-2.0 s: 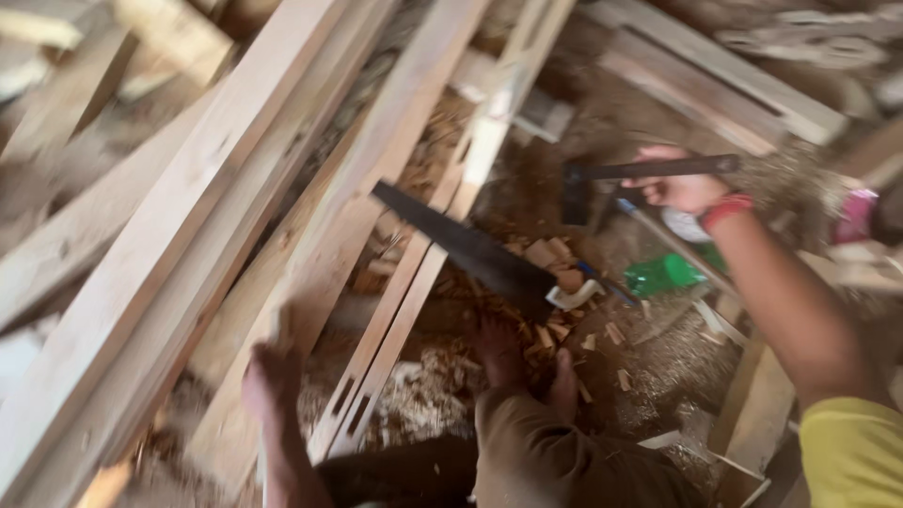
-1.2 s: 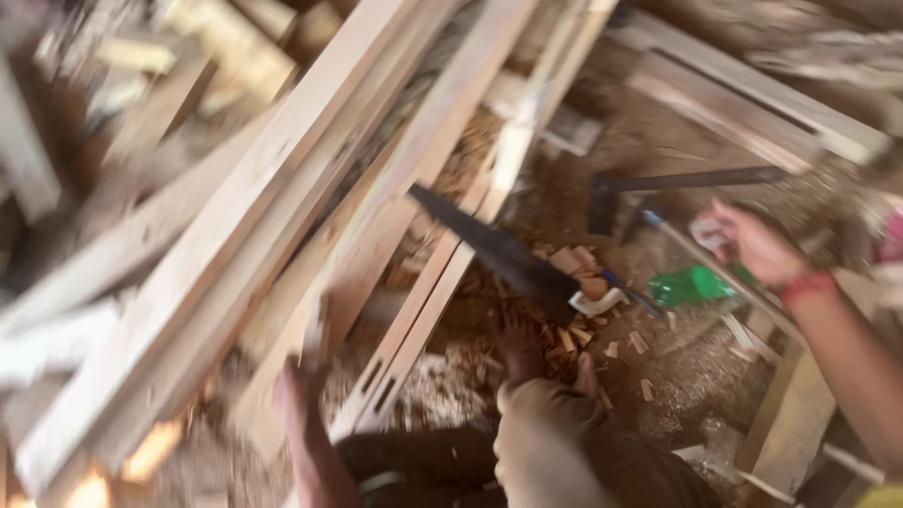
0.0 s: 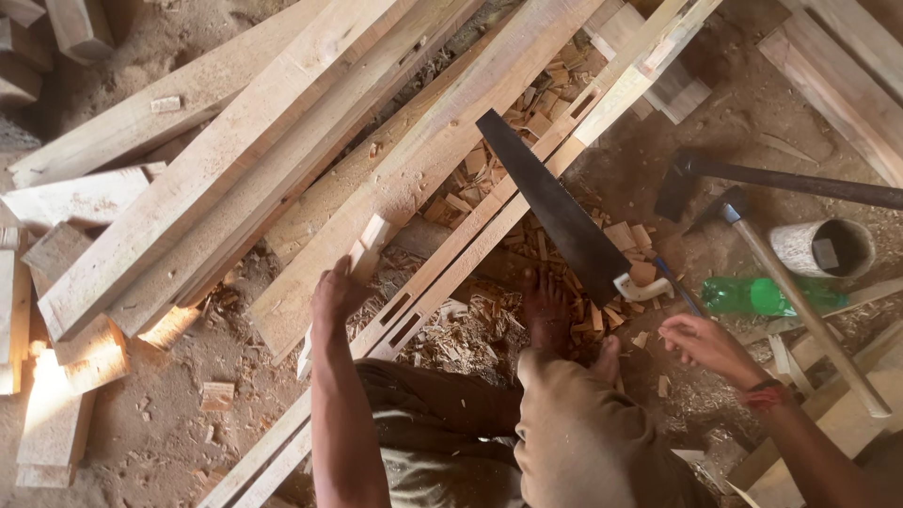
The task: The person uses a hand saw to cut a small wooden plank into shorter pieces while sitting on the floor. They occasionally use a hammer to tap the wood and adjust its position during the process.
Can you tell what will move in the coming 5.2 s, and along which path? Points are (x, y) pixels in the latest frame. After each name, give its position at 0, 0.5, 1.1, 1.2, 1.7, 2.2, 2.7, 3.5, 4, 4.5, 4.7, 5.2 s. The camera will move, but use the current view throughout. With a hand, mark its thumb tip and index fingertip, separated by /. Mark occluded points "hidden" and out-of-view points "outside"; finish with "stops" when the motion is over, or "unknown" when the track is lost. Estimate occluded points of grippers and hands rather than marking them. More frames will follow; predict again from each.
hand saw with white handle: (560, 217) (560, 217) (560, 217) (560, 217) (560, 217) (560, 217) (560, 217) (560, 217) (560, 242) (552, 240) (551, 250) (566, 250)
small wooden plank: (343, 285) (339, 274) (402, 319) (410, 326) (328, 354) (379, 308) (381, 278) (460, 301) (463, 272) (420, 282) (415, 280) (438, 289)
left hand: (367, 296)/(352, 266) (350, 277)/(341, 270) (401, 338)/(388, 304) (419, 339)/(402, 306) (457, 333)/(446, 316) (414, 317)/(405, 316) (415, 299)/(383, 281) (463, 324)/(491, 271) (480, 292)/(449, 249) (439, 262)/(368, 251) (438, 263)/(359, 255) (431, 295)/(413, 294)
right hand: (666, 333)/(664, 336) (651, 338)/(649, 337) (643, 355)/(644, 353) (642, 360)/(641, 358) (618, 363)/(622, 355) (662, 319)/(676, 305) (624, 335)/(633, 317) (611, 313)/(623, 291) (602, 316)/(611, 284) (601, 317)/(611, 274) (605, 324)/(614, 280) (611, 317)/(622, 297)

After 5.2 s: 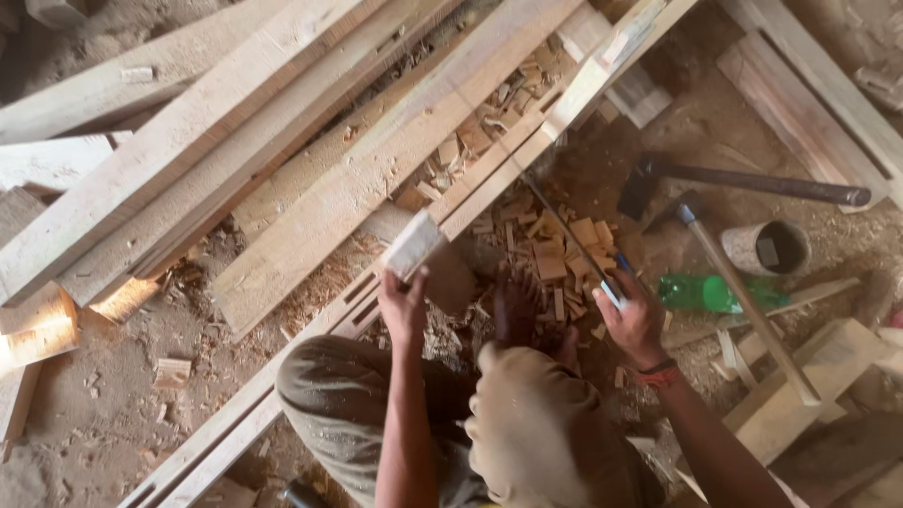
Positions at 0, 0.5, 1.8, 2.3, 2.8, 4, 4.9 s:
hand saw with white handle: (550, 209) (456, 200) (457, 211) (367, 189) (320, 202) (519, 190) (472, 177)
small wooden plank: (432, 264) (446, 265) (458, 277) (458, 284) (463, 275) (463, 287) (463, 288)
left hand: (425, 268)/(408, 269) (414, 236)/(407, 231) (421, 225)/(415, 243) (424, 221)/(418, 231) (430, 218)/(428, 223) (418, 238)/(415, 260) (428, 242)/(416, 260)
right hand: (599, 292)/(610, 272) (549, 316)/(550, 305) (530, 303)/(539, 305) (458, 249)/(467, 235) (487, 250)/(495, 238) (528, 324)/(523, 300) (506, 322)/(496, 288)

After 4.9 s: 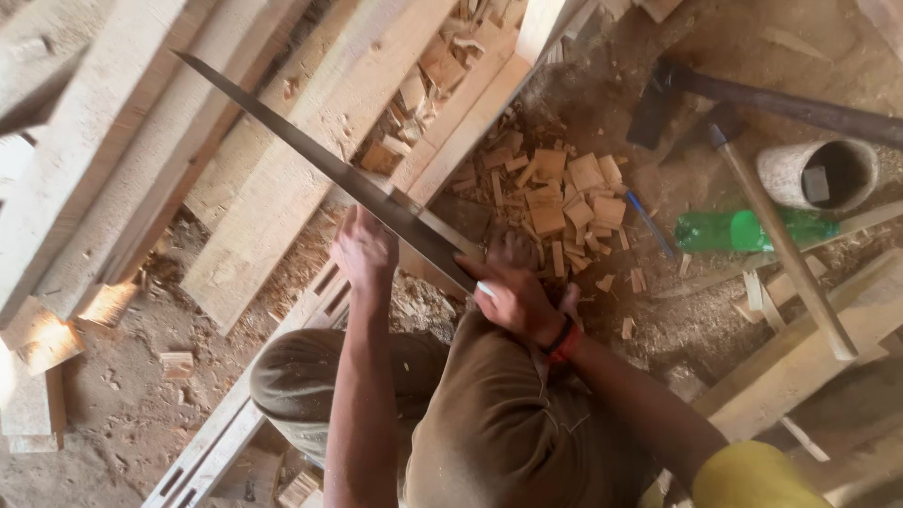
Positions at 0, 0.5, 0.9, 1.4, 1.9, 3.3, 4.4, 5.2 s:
hand saw with white handle: (353, 183) (340, 174) (341, 181) (385, 180) (391, 210) (397, 208) (464, 255) (469, 215)
small wooden plank: (430, 243) (423, 235) (422, 240) (427, 242) (427, 244) (419, 234) (384, 234) (384, 234)
left hand: (383, 197)/(374, 217) (369, 206)/(367, 218) (372, 200)/(361, 208) (367, 199)/(368, 224) (363, 198)/(367, 224) (365, 196)/(361, 212) (339, 191)/(339, 194) (346, 191)/(341, 174)
right hand: (476, 283)/(458, 250) (455, 274)/(451, 258) (446, 262)/(428, 238) (452, 262)/(449, 246) (496, 306)/(486, 277) (497, 318)/(493, 292) (610, 355)/(597, 310) (651, 332)/(639, 271)

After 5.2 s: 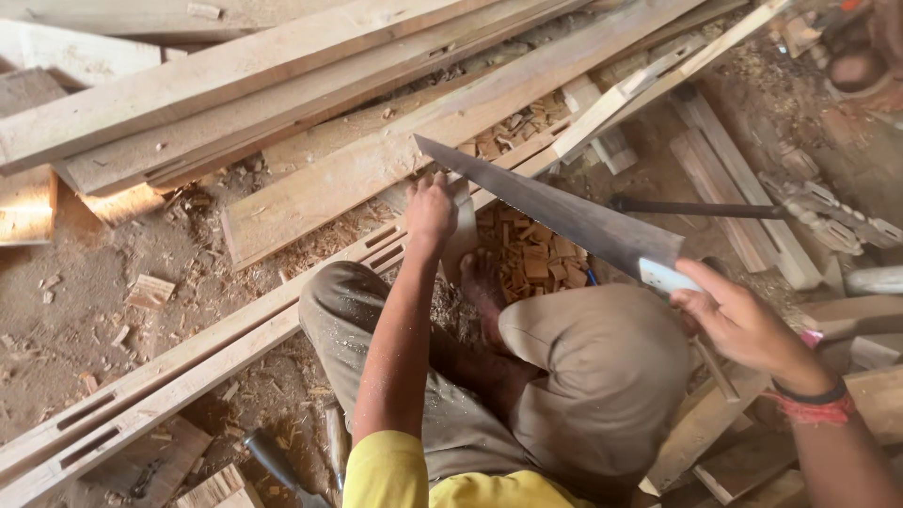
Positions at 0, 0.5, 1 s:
hand saw with white handle: (564, 212) (498, 222) (504, 196)
right hand: (686, 295)/(675, 263) (577, 329)/(575, 328) (563, 293)/(564, 289)

